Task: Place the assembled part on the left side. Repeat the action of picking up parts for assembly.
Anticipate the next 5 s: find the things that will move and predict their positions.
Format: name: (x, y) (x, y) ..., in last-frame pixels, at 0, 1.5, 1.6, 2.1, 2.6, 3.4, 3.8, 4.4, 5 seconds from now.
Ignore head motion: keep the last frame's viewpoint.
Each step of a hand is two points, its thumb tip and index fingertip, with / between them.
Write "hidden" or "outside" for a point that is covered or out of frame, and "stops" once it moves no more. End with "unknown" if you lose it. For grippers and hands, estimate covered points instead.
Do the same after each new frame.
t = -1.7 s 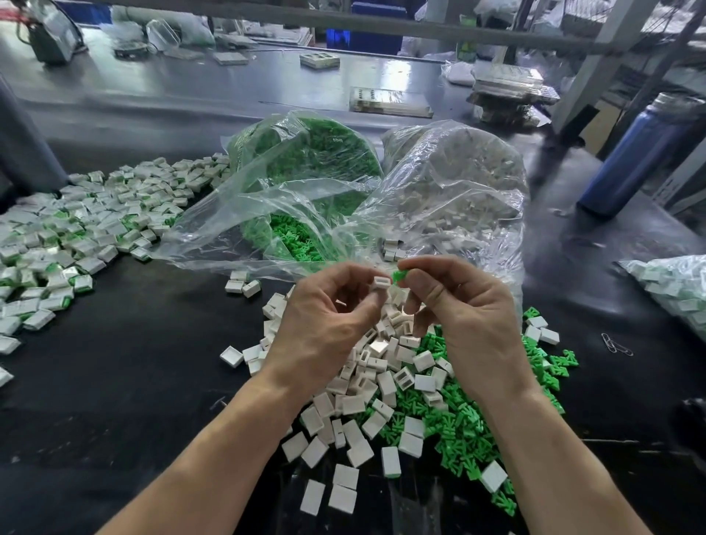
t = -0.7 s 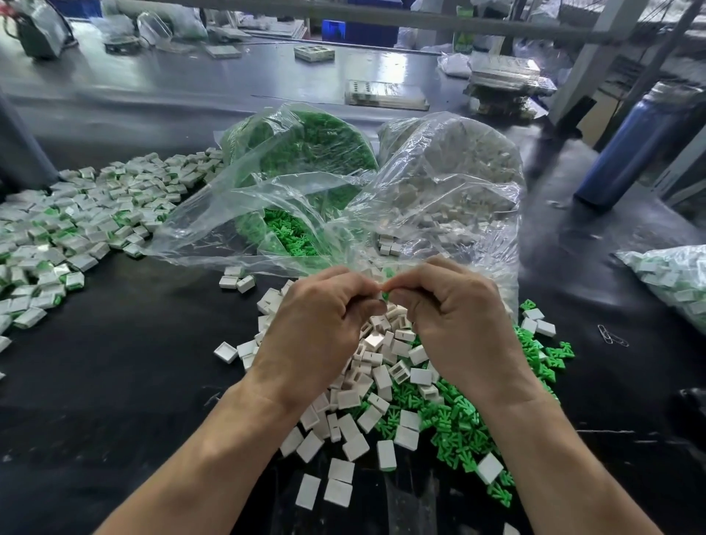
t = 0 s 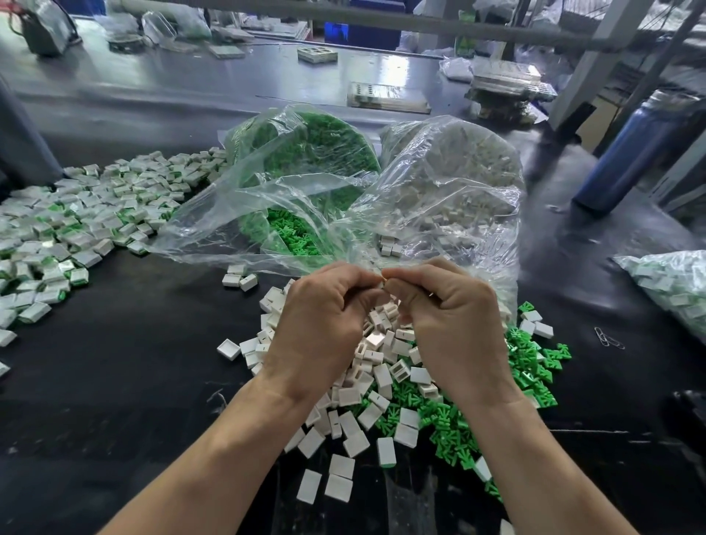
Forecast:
left hand: (380, 293)/(388, 282) (425, 301)/(428, 281) (425, 302)/(424, 280) (426, 304)/(429, 289) (428, 303)/(433, 290) (297, 265)/(297, 262) (231, 270)/(225, 266) (366, 293)/(369, 279) (377, 295)/(384, 277)
right hand: (391, 285)/(382, 272) (435, 260)/(388, 285) (433, 259)/(386, 280) (435, 263)/(383, 275) (434, 267)/(388, 285) (427, 256)/(403, 289) (433, 259)/(418, 292) (434, 279)/(442, 302) (422, 298)/(420, 294)

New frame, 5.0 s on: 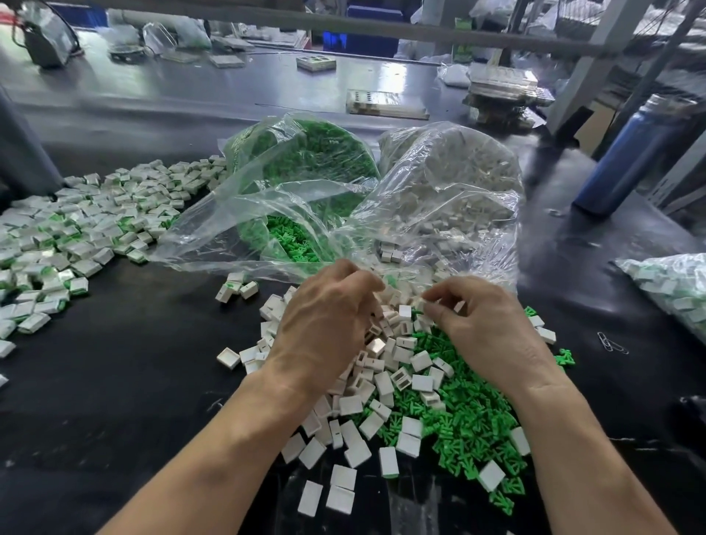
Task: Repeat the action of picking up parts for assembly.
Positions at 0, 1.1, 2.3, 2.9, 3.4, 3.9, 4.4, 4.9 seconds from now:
white plastic housing: hidden (367, 278) (379, 284) (380, 288) (384, 286) (388, 284) (381, 290) (381, 289)
green plastic clip: hidden (420, 290) (394, 277) (392, 283) (390, 289) (397, 276) (389, 281) (386, 281)
left hand: (378, 301)/(384, 283) (367, 290)/(372, 256) (385, 295)/(394, 260) (391, 297)/(395, 270) (389, 302)/(391, 294) (392, 291)/(394, 279) (373, 297)/(386, 297) (374, 293)/(386, 296)
right hand: (423, 305)/(420, 300) (424, 288)/(424, 279) (404, 284)/(401, 272) (399, 290)/(399, 278) (397, 298)/(393, 284) (403, 282)/(408, 268) (395, 294)/(394, 281) (390, 297)/(388, 284)

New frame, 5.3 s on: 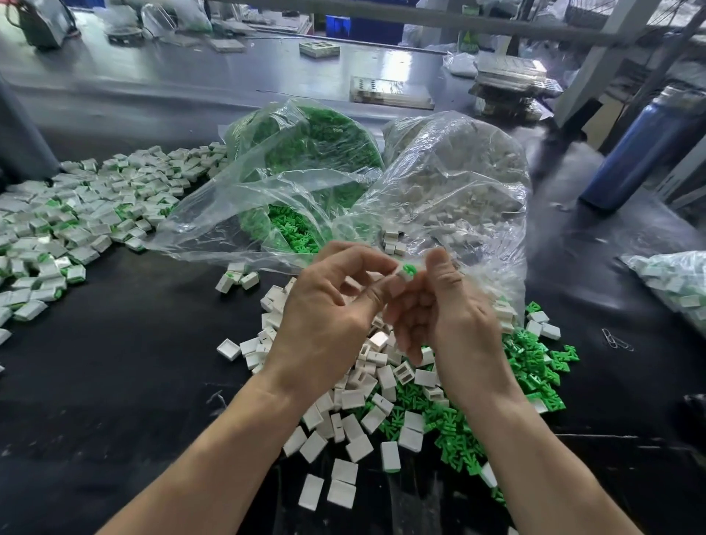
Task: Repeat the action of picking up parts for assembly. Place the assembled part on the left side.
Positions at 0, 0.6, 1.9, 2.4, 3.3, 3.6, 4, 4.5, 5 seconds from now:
white plastic housing: (399, 274) (430, 288) hidden hidden hidden hidden hidden hidden hidden
green plastic clip: (409, 270) (437, 286) hidden hidden hidden hidden hidden hidden hidden
white plastic housing: hidden hidden hidden hidden hidden hidden (363, 275) (384, 274) (383, 278)
green plastic clip: hidden hidden hidden hidden hidden hidden (418, 279) (409, 269) (395, 274)
left hand: (401, 279)/(402, 277) (435, 297)/(433, 289) (259, 269)/(254, 267) (276, 260)/(263, 267) (370, 299)/(363, 283) (357, 273)/(359, 276) (364, 275)/(369, 258) (391, 286)/(383, 271) (396, 287)/(390, 278)
right hand: (439, 250)/(388, 297) (445, 258)/(390, 289) (435, 270)/(438, 315) (436, 304)/(454, 318) (432, 311)/(439, 312) (436, 299)/(441, 306) (421, 279)/(419, 274) (418, 275)/(412, 263) (404, 286)/(402, 273)

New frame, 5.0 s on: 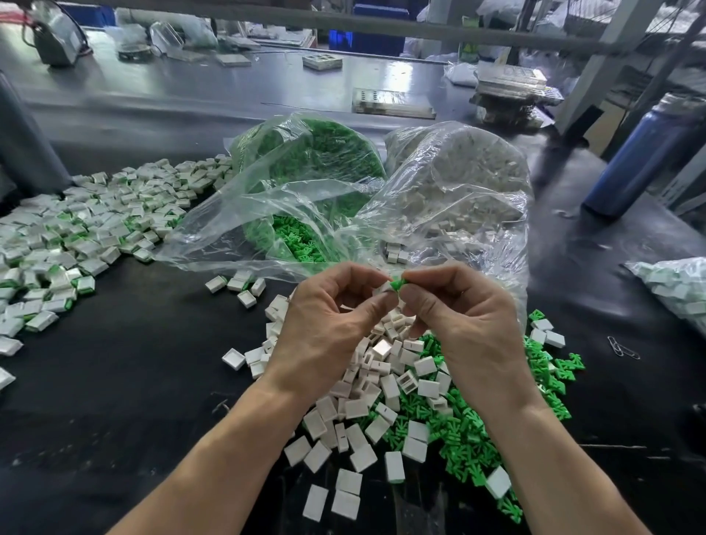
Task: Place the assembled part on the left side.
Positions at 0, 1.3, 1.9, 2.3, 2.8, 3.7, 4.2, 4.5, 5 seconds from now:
white plastic housing: (385, 288) (389, 290) (385, 286) (387, 296) (413, 285) (435, 298) (431, 302) (429, 301) (396, 278)
green plastic clip: (397, 283) (398, 285) (398, 285) (397, 294) (424, 286) (446, 296) (440, 297) (427, 289) (406, 276)
left hand: (398, 297)/(392, 287) (394, 298)/(392, 283) (386, 292)/(390, 286) (388, 303)/(393, 294) (416, 294)/(414, 283) (441, 312)/(437, 298) (436, 313)/(435, 301) (434, 313)/(434, 301) (405, 292)/(401, 281)
right hand: (406, 296)/(404, 283) (400, 296)/(403, 289) (402, 296)/(401, 293) (399, 308)/(397, 304) (459, 249)/(393, 283) (448, 266)/(404, 301) (447, 276)/(391, 292) (446, 276)/(390, 296) (454, 258)/(403, 315)

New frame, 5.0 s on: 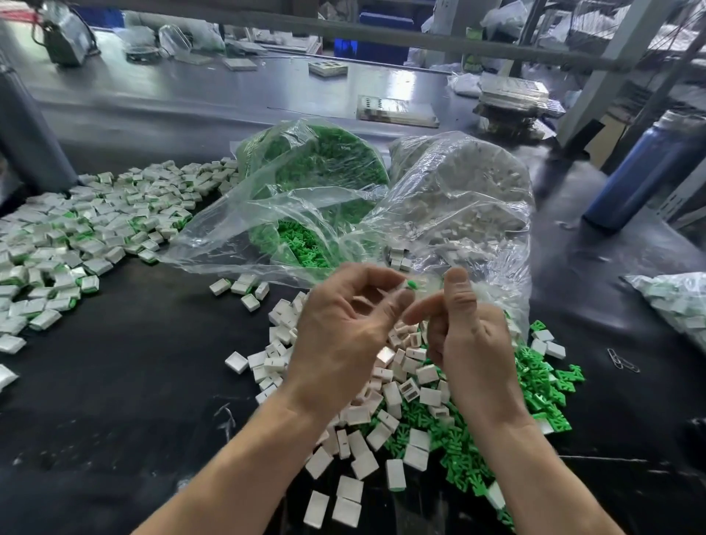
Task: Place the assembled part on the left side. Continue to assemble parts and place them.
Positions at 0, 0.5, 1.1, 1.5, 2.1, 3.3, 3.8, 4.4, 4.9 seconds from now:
left hand: (410, 300)/(407, 289) (257, 278)/(254, 279) (361, 302)/(352, 298) (379, 317)/(369, 292) (373, 311)/(364, 306) (393, 276)/(382, 262) (392, 284)/(381, 264) (379, 278)/(377, 270) (377, 275)/(379, 284)
right hand: (459, 268)/(407, 323) (462, 292)/(471, 325) (447, 338)/(460, 331) (439, 342)/(447, 337) (427, 319)/(440, 319) (407, 272)/(397, 265) (409, 275)/(405, 267) (404, 282)/(402, 263) (402, 280)/(403, 271)

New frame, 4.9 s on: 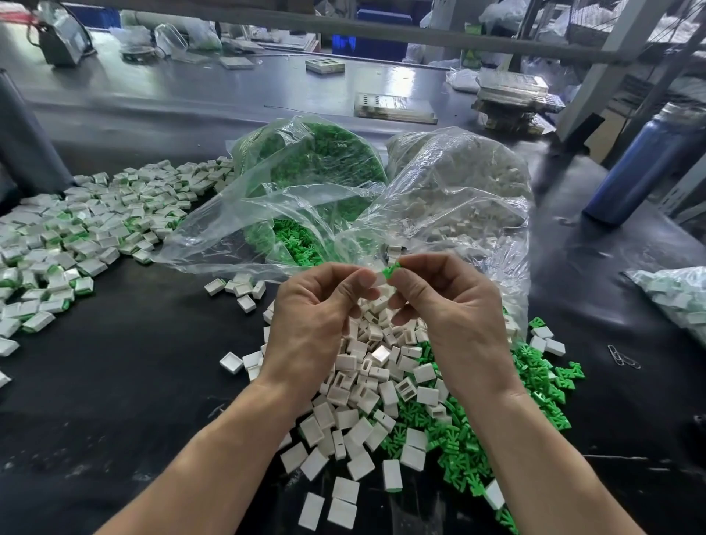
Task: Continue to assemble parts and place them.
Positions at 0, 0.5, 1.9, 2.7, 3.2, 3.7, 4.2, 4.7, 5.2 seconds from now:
white plastic housing: (377, 278) (383, 279) (370, 287) (411, 290) (414, 293) (412, 291) (409, 290) hidden hidden
green plastic clip: (390, 270) (395, 270) (377, 282) (418, 286) (420, 290) (418, 291) (415, 286) (323, 269) hidden
left hand: (371, 273)/(373, 282) (376, 279)/(380, 284) (377, 292)/(383, 291) (415, 298)/(414, 290) (419, 301)/(418, 294) (417, 304)/(419, 297) (412, 297)/(413, 289) (324, 273)/(325, 265) (270, 279)/(266, 282)
right hand: (396, 278)/(398, 268) (399, 276)/(401, 274) (382, 289)/(380, 288) (429, 258)/(381, 305) (427, 272)/(372, 281) (427, 275)/(372, 286) (422, 264)/(374, 298) (421, 264)/(410, 311) (429, 292)/(442, 315)

